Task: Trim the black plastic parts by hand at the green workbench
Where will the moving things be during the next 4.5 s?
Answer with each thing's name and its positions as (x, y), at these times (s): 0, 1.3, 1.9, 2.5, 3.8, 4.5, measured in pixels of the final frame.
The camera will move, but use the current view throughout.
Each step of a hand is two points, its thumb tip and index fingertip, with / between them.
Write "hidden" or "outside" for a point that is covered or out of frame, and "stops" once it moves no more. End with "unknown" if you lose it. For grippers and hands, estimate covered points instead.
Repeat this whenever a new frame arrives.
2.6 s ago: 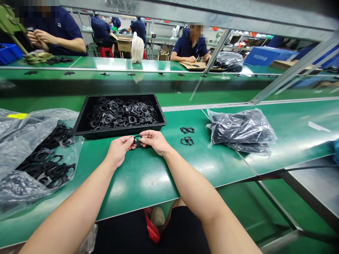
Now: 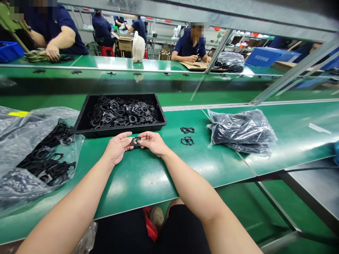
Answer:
left hand: (133, 138)/(132, 133) (137, 142)/(135, 132) (137, 139)/(140, 139) (138, 140)/(141, 139) (135, 139)/(138, 133) (136, 142)/(139, 137)

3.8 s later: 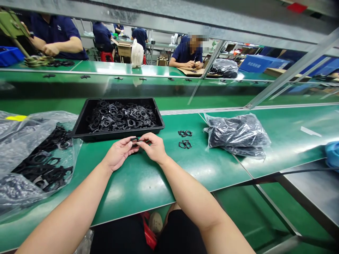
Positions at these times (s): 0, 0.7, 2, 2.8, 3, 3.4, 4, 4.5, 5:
black plastic plate with round hole: hidden hidden hidden hidden hidden hidden (55, 157) (107, 147) hidden
small black plastic ring: (181, 144) (181, 144) hidden hidden hidden hidden hidden (171, 144) (161, 146)
left hand: (133, 142)/(136, 137) (135, 145)/(138, 140) (123, 138)/(121, 134) (129, 143)/(128, 139) (126, 149)/(126, 144) (74, 162)/(72, 155) (58, 159)/(62, 156) (109, 150)/(112, 143) (131, 148)/(134, 139)
right hand: (138, 141)/(140, 140) (138, 142)/(140, 141) (142, 125)/(143, 125) (177, 142)/(174, 140) (177, 142)/(172, 136) (176, 144)/(172, 140) (174, 145)/(170, 142) (173, 141)/(169, 138) (167, 141)/(164, 138)

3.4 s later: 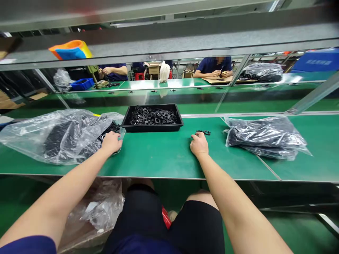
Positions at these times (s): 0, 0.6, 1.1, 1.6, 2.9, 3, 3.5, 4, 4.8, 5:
black plastic plate with round hole: hidden (115, 136) (143, 134) hidden (155, 134) stops
small black plastic ring: hidden hidden (189, 136) (180, 135) (159, 130) stops
left hand: (123, 141)/(122, 138) (117, 137)/(118, 137) (144, 135)/(146, 132) (158, 136)/(160, 132) (159, 137)/(156, 130) (159, 138)/(156, 130) (160, 139)/(158, 132) (159, 136)/(156, 130) (155, 134)/(154, 132) (155, 133)/(154, 131)
right hand: (194, 140)/(191, 137) (192, 140)/(189, 139) (191, 137)/(189, 136) (186, 136)/(184, 134) (159, 135)/(160, 132) stops

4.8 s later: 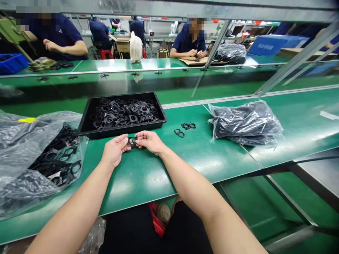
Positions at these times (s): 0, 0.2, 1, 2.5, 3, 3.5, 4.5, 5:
left hand: (130, 139)/(128, 135) (130, 139)/(128, 134) (129, 136)/(126, 137) (134, 143)/(136, 140) (131, 140)/(132, 134) (132, 141)/(133, 135) (133, 141)/(133, 136) (135, 143)/(135, 138)

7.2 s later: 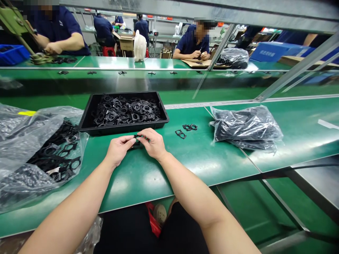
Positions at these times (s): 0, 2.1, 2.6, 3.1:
black plastic plate with round hole: (137, 140) (135, 145) (133, 149) (120, 158)
small black plastic ring: (137, 140) (135, 145) (134, 149) (120, 158)
right hand: (138, 138)/(136, 137) (136, 146)/(138, 143) (135, 150)/(137, 147) (151, 157)/(150, 155)

